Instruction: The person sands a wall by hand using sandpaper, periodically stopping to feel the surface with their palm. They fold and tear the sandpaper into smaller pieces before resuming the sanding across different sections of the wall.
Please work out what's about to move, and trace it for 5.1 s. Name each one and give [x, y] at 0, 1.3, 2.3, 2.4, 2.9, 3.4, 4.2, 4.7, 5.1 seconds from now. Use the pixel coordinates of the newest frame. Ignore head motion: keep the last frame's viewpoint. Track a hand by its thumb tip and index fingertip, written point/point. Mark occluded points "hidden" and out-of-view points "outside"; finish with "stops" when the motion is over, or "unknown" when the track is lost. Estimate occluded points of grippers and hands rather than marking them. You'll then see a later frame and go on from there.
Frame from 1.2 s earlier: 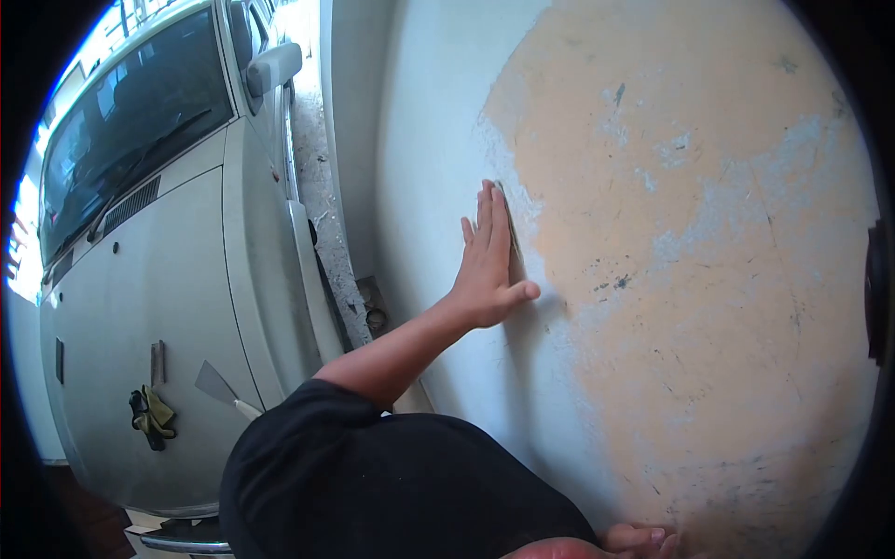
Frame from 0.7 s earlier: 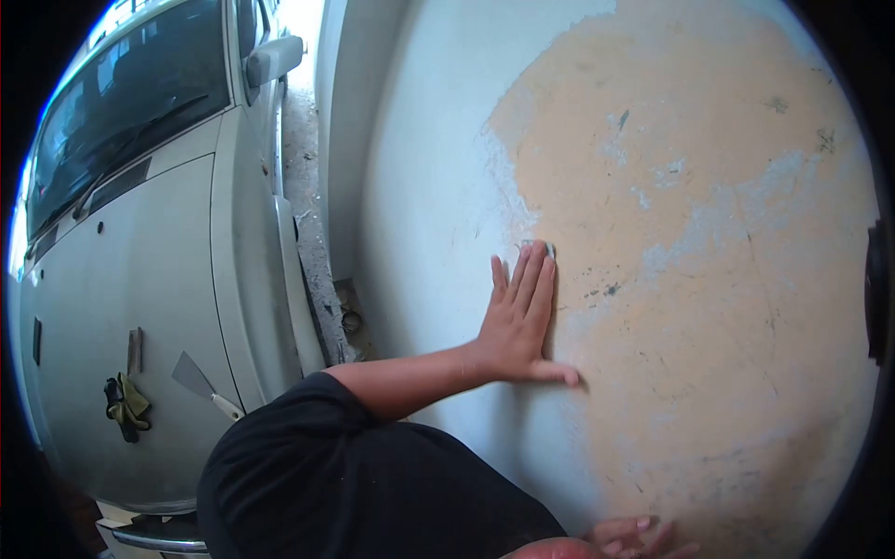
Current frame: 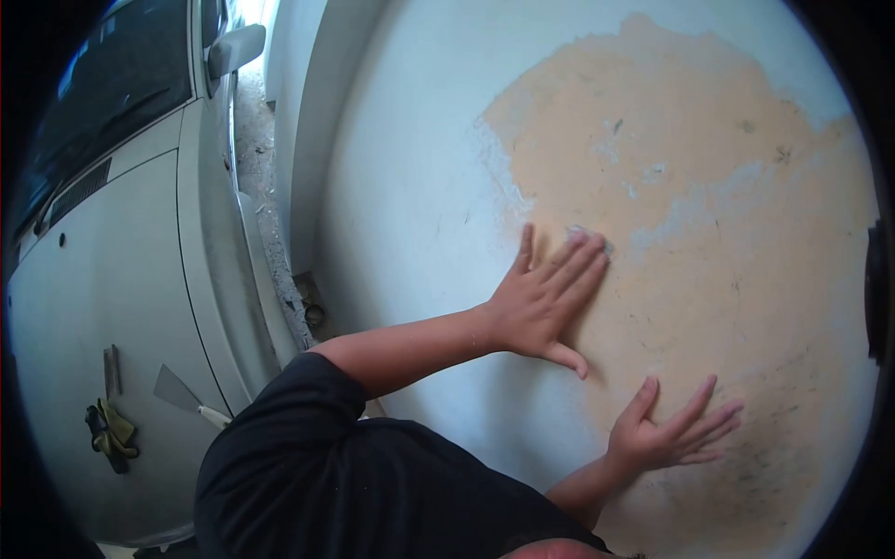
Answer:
folded piece of worn sandpaper: [585, 246] [504, 164] [507, 146] [518, 210] [512, 250] [477, 210] [461, 198] [468, 121] [501, 156]
left hand: [585, 355]/[589, 233] [547, 231]/[487, 148] [543, 219]/[497, 131] [537, 273]/[510, 195] [516, 287]/[522, 241] [459, 206]/[470, 197] [478, 208]/[471, 191] [476, 154]/[474, 123] [531, 235]/[492, 148]
right hand: [657, 377]/[712, 378] [653, 408]/[678, 391] [655, 417]/[673, 401] [656, 416]/[674, 400] [653, 422]/[669, 405] [652, 424]/[664, 411] [649, 420]/[663, 407] [645, 419]/[657, 409] [649, 412]/[658, 402]

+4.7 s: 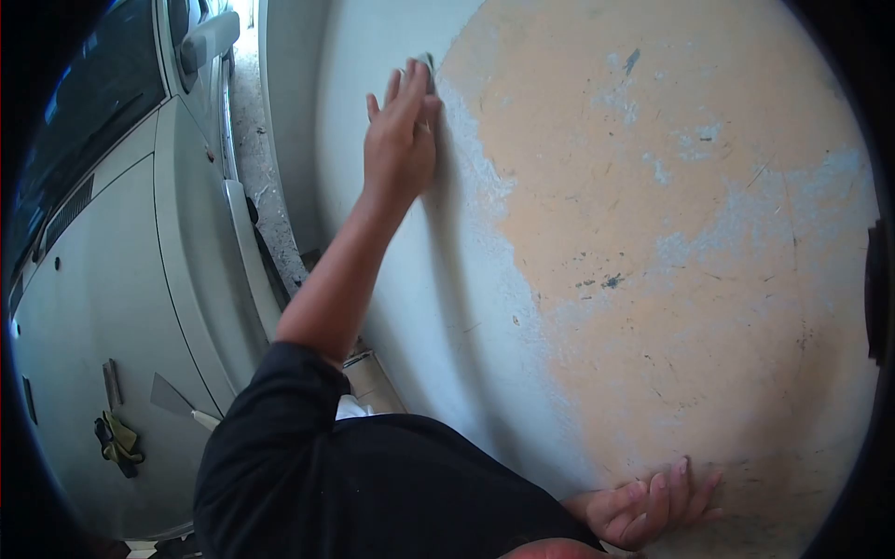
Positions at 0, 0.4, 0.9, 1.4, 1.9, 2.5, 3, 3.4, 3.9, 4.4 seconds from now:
folded piece of worn sandpaper: [427, 78] [469, 120] [457, 77] [488, 120] [559, 331] [555, 358] [487, 173] [412, 49] [432, 51] [461, 85]
left hand: [441, 120]/[435, 81] [516, 228]/[459, 110] [527, 171]/[443, 70] [556, 263]/[484, 135] [580, 428]/[557, 344] [605, 404]/[542, 336] [547, 243]/[473, 165] [463, 102]/[412, 61] [494, 145]/[426, 56] [524, 174]/[451, 87]
right hand: [644, 486]/[662, 478] [650, 483]/[664, 472] [646, 489]/[664, 473] [644, 485]/[656, 474] outside outside [647, 541]/[685, 539] [666, 518]/[705, 525] [674, 517]/[710, 527] [659, 525]/[691, 524]

